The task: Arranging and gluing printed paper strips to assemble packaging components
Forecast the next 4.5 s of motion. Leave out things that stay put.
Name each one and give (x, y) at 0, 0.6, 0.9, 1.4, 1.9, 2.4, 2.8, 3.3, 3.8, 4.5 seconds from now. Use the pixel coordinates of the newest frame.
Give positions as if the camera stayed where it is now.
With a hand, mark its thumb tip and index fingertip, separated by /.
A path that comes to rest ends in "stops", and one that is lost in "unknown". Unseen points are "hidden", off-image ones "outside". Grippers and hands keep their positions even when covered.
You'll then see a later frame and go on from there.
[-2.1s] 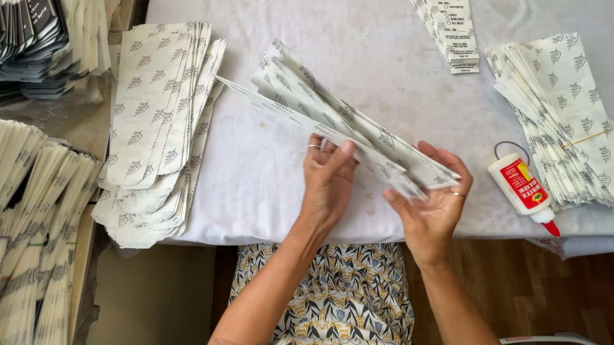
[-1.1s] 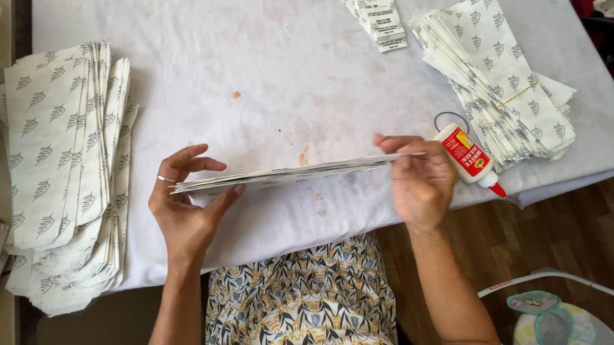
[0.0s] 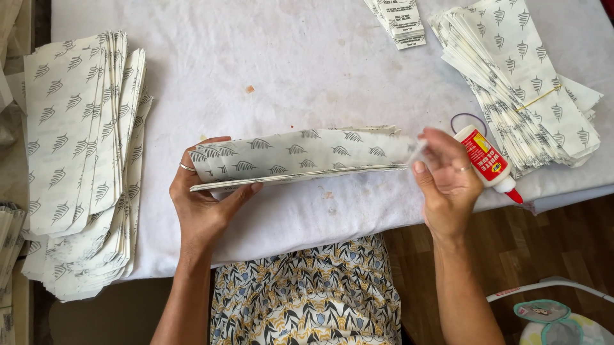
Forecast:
small stack of printed paper sleeves: (302, 158) (300, 166) (301, 173) (304, 175) (302, 181) (304, 180) (301, 180) (302, 178) (303, 179) (308, 184)
left hand: (259, 182)/(225, 146) (258, 183)/(229, 150) (258, 181)/(230, 148) (260, 187)/(234, 151) (261, 187)/(236, 153) (260, 187)/(237, 153) (262, 189)/(238, 153) (262, 189)/(239, 153) (263, 188)/(241, 151) (269, 187)/(249, 150)
right hand: (417, 162)/(433, 136) (422, 168)/(414, 130) (384, 176)/(389, 161) (413, 178)/(407, 152) (413, 166)/(413, 166) (410, 162)/(408, 157) (412, 166)/(411, 164) (421, 162)/(420, 156) (408, 164)/(410, 160) (387, 188)/(396, 165)

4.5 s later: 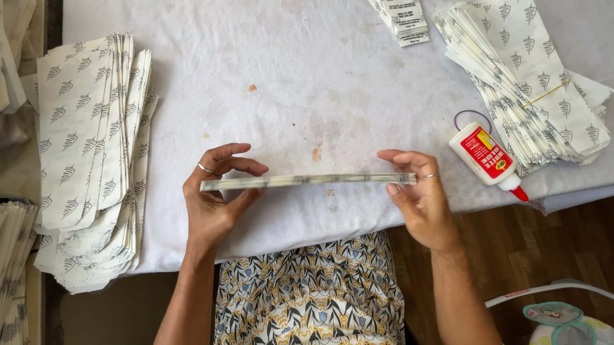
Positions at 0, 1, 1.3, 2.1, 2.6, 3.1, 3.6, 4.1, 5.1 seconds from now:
small stack of printed paper sleeves: (308, 180) outside outside hidden hidden hidden hidden hidden (299, 184)
left hand: (271, 184)/(251, 147) outside outside (389, 328)/(388, 294) (388, 314)/(382, 292) (386, 300)/(384, 295) (384, 298)/(374, 303) (371, 278)/(372, 275) (264, 199)/(248, 178)
right hand: (389, 185)/(398, 162) outside outside (390, 315)/(403, 320) (388, 307)/(403, 314) (388, 308)/(402, 309) (383, 306)/(383, 296) (396, 316)/(372, 260) (383, 174)/(384, 166)

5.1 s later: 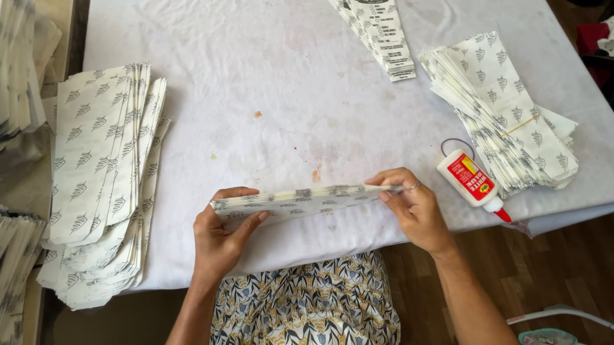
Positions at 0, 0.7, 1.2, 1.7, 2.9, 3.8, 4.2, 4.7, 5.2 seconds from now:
small stack of printed paper sleeves: (302, 201) (106, 143) (154, 148) (158, 136) (250, 167) (255, 167) stops
paper sleeve with printed logo: hidden (375, 18) (401, 60) stops
large pile of patterned paper sleeves: (104, 182) (102, 183) (108, 194) (112, 189) (125, 178) stops
tapered patterned paper sleeve: hidden hidden hidden hidden (332, 165) (373, 161) stops
tapered patterned paper sleeve: hidden hidden hidden hidden (292, 177) (322, 156) stops
left hand: (268, 216)/(254, 195) (149, 205)/(82, 194) (225, 217)/(214, 186) (194, 168)/(129, 167) (288, 231)/(275, 210) (363, 251)/(364, 238) (382, 235)/(380, 236) (377, 233)/(379, 228) (368, 233)/(379, 226)
right hand: (378, 194)/(379, 186) (411, 53)/(404, 43) (337, 151)/(333, 129) (253, 171)/(246, 147) (344, 191)/(354, 185) (387, 244)/(389, 235) (396, 231)/(396, 231) (390, 229)/(395, 224) (395, 223)/(400, 215)

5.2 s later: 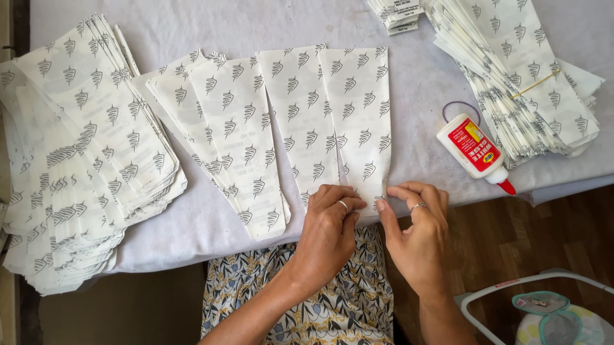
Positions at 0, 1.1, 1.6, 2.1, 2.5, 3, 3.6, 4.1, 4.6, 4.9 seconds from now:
tapered patterned paper sleeve: (361, 129) (409, 123) stops
tapered patterned paper sleeve: (302, 127) (304, 133) (302, 133) (304, 133) (305, 135) (306, 136) (353, 131) (356, 131) stops
left hand: (353, 212)/(365, 205) (321, 223)/(319, 205) (323, 225)/(318, 209) (322, 224)/(316, 212) (321, 226)/(318, 212) (324, 227)/(320, 205) (362, 224)/(369, 214) (361, 224)/(369, 216) (366, 210)/(360, 216) (364, 212)/(361, 206)
right hand: (383, 201)/(389, 192) (334, 220)/(334, 207) (331, 219)/(333, 212) (332, 216)/(331, 211) (342, 202)/(340, 186) (332, 193)/(337, 184) (391, 192)/(392, 191) (387, 215)/(381, 214) (381, 207)/(384, 209) (377, 206)/(383, 204)

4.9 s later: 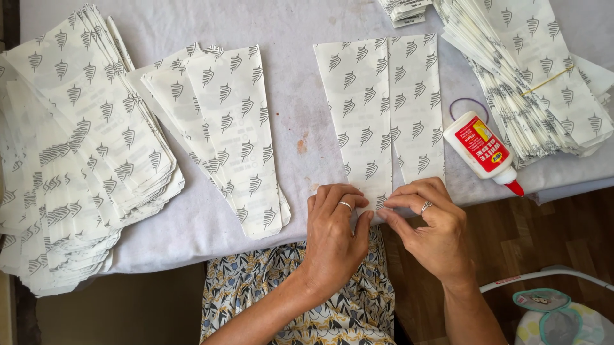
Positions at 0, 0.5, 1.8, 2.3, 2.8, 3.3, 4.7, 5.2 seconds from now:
small stack of printed paper sleeves: (230, 137) (230, 137) (228, 140) (212, 143) (193, 141) (210, 143) stops
tapered patterned paper sleeve: (240, 139) (240, 139) (238, 142) (237, 140) (251, 127) (317, 132) stops
left hand: (367, 210)/(364, 205) (359, 213)/(371, 199) (244, 203)/(222, 180) (244, 202)/(226, 182) (248, 201)/(234, 181) (326, 229)/(327, 220) (323, 213)/(323, 218) (227, 203)/(208, 182)
right hand: (381, 205)/(386, 203) (420, 202)/(428, 189) (289, 209)/(298, 182) (271, 178)/(285, 178) (281, 173)/(287, 163) (341, 164)/(348, 159) (340, 211)/(340, 211) (290, 213)/(290, 189)

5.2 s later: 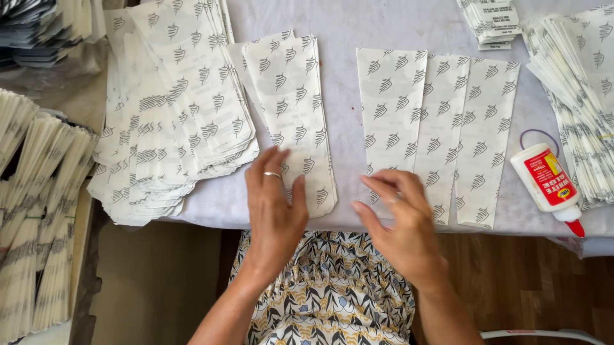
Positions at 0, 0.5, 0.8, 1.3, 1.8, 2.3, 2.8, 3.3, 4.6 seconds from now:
small stack of printed paper sleeves: (293, 125) (287, 120) (302, 141) (303, 124) (285, 148) (273, 145) (281, 147) (288, 147) (285, 153)
left hand: (301, 179)/(291, 156) (290, 175)/(273, 152) (291, 169)/(269, 146) (288, 166)/(275, 142) (258, 164)/(258, 147) (245, 156)/(243, 139) (259, 165)/(247, 145) (261, 163)/(254, 146) (261, 168)/(259, 148)
right hand: (356, 202)/(362, 179) (312, 177)/(324, 158) (336, 192)/(344, 167) (334, 189)/(343, 169) (317, 187)/(325, 182) (313, 188)/(323, 172) (304, 187)/(315, 171) (313, 185)/(324, 161) (319, 186)/(324, 174)

